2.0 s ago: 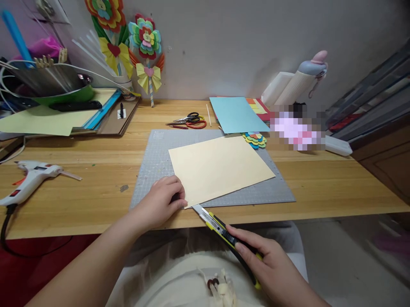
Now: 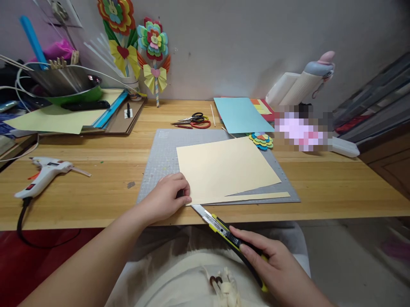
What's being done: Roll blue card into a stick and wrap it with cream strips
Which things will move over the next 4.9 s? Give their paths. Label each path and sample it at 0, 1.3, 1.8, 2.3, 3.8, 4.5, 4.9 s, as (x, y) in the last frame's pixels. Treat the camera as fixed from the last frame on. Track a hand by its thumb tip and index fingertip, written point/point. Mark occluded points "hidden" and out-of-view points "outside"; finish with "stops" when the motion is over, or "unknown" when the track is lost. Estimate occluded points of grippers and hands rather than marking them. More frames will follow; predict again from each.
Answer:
cream card sheet: (227, 168) (227, 167) (225, 166) (225, 165) (207, 170) (202, 166) (198, 178)
cream paper strip: (241, 198) (237, 196) (269, 180) stops
yellow and black utility knife: (228, 238) (220, 253) (310, 211) (300, 199) (190, 112) stops
left hand: (190, 198)/(187, 199) (203, 199)/(187, 193) (213, 206)/(211, 190) (201, 199)/(203, 189) (171, 202)/(176, 196) (161, 196)/(168, 191) (158, 192)/(171, 179)
right hand: (236, 241)/(225, 229) (235, 255)/(222, 240) (319, 208)/(299, 210) (308, 193)/(292, 194) (200, 99)/(198, 102) (232, 191)/(219, 184) (256, 173)/(245, 162)

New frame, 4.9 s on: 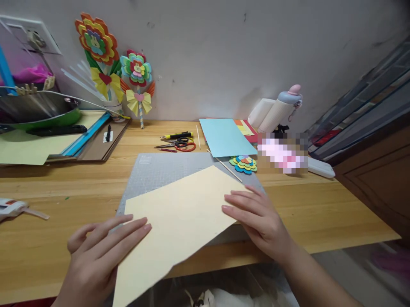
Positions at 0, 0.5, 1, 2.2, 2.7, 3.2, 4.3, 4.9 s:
cream card sheet: (176, 223) (225, 233) (321, 203) (228, 123) (224, 131) stops
cream paper strip: (252, 229) (252, 229) (252, 229) (252, 229) (252, 229) (217, 232) (230, 130) (230, 146)
light blue card sheet: (225, 137) (225, 137) (225, 137) hidden hidden (144, 207) (151, 206) (158, 217)
thin wooden stick: (226, 167) (226, 167) (226, 167) (226, 167) (221, 162) (226, 167) (226, 167) (218, 166)
left hand: (127, 247)/(145, 228) (172, 286)/(187, 251) (212, 148)/(206, 144) unknown
right hand: (241, 212)/(227, 203) (255, 234)/(241, 219) (321, 221)/(321, 209) (231, 123)/(230, 124) (228, 173)/(229, 174) (236, 232)/(237, 228) (237, 138)/(237, 137) (228, 174)/(230, 177)

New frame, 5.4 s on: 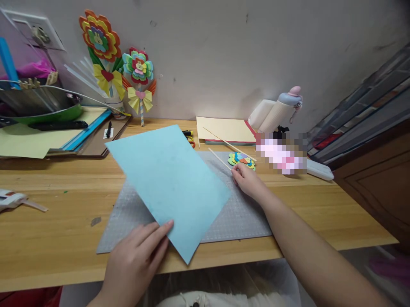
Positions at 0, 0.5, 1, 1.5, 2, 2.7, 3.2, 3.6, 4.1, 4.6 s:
light blue card sheet: (174, 183) (181, 188) (176, 186) stops
thin wooden stick: (222, 162) (188, 214) (184, 221) (177, 208) (177, 206) (190, 233) (191, 233) (192, 235) (191, 235) (186, 235)
left hand: (163, 240)/(171, 225) (170, 228)/(167, 217) (187, 242)/(191, 245) (185, 242)/(189, 246) (185, 243)/(190, 246) (184, 235)/(182, 236) (184, 236)/(183, 238) (184, 236)/(185, 240) (186, 231)/(184, 239) (180, 232)/(182, 238)
right hand: (232, 170)/(233, 174) (214, 220)/(205, 218) (209, 223)/(194, 219) (198, 205)/(195, 210) (196, 202)/(193, 208) (209, 235)/(192, 223) (206, 234)/(199, 241) (206, 233)/(201, 241) (204, 240)/(191, 234) (195, 251)/(187, 236)

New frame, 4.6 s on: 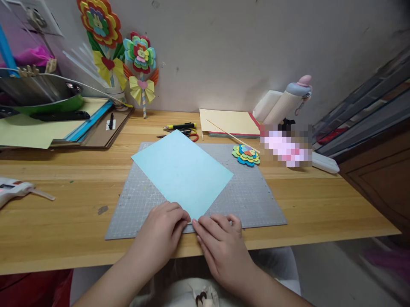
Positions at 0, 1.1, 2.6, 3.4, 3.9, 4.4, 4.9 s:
thin wooden stick: (192, 223) (189, 224) (191, 224) (189, 221) (189, 217) (188, 215) (190, 209)
left hand: (185, 220)/(187, 226) (181, 224)/(185, 229) (187, 223)/(187, 229) (183, 228)/(187, 225) (176, 227)/(187, 214) (185, 238)/(192, 225) (187, 222)/(194, 205)
right hand: (200, 238)/(192, 224) (195, 222)/(193, 228) (200, 231)/(191, 226) (196, 236)/(187, 224) (190, 236)/(189, 210) (202, 237)/(189, 209) (192, 237)/(187, 208)

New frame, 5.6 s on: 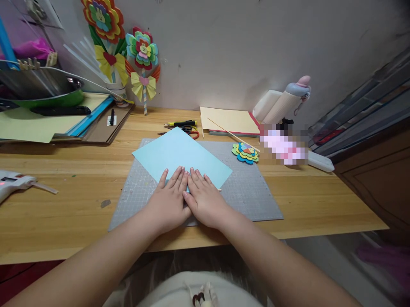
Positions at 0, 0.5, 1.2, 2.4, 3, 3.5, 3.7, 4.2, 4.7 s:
light blue card sheet: (182, 162) (183, 159) (179, 162) (182, 177) (180, 175) (181, 175) (180, 174) (179, 171) (179, 169)
thin wooden stick: hidden hidden hidden (179, 215) (191, 209) (190, 210) (189, 208) hidden hidden
left hand: (190, 199)/(189, 175) (187, 181)/(185, 167) (170, 189)/(171, 195) (179, 191)/(184, 180) (187, 204)/(185, 182) (170, 189)/(180, 181) (171, 186)/(180, 180) (170, 183)/(173, 175) (165, 183)/(171, 175)
right hand: (184, 193)/(187, 174) (187, 186)/(186, 170) (190, 190)/(186, 195) (202, 211)/(192, 214) (182, 221)/(184, 190) (167, 224)/(178, 189) (167, 211)/(177, 181) (169, 184)/(174, 163) (166, 170)/(170, 153)

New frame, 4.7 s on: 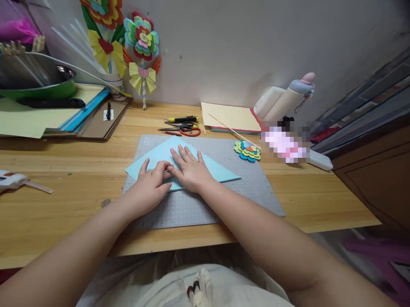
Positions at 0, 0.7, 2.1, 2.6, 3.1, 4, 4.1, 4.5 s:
light blue card sheet: (181, 167) (180, 165) (184, 183) (184, 183) (186, 183) (187, 174) stops
white hot glue gun: (11, 181) (11, 181) (11, 181) (75, 179) (121, 178) (195, 182) (193, 184) (187, 185)
left hand: (167, 182)/(173, 173) (182, 186)/(179, 191) (129, 197)/(127, 180) unknown
right hand: (168, 168)/(171, 150) (179, 158)/(176, 155) (217, 203)/(211, 206) stops

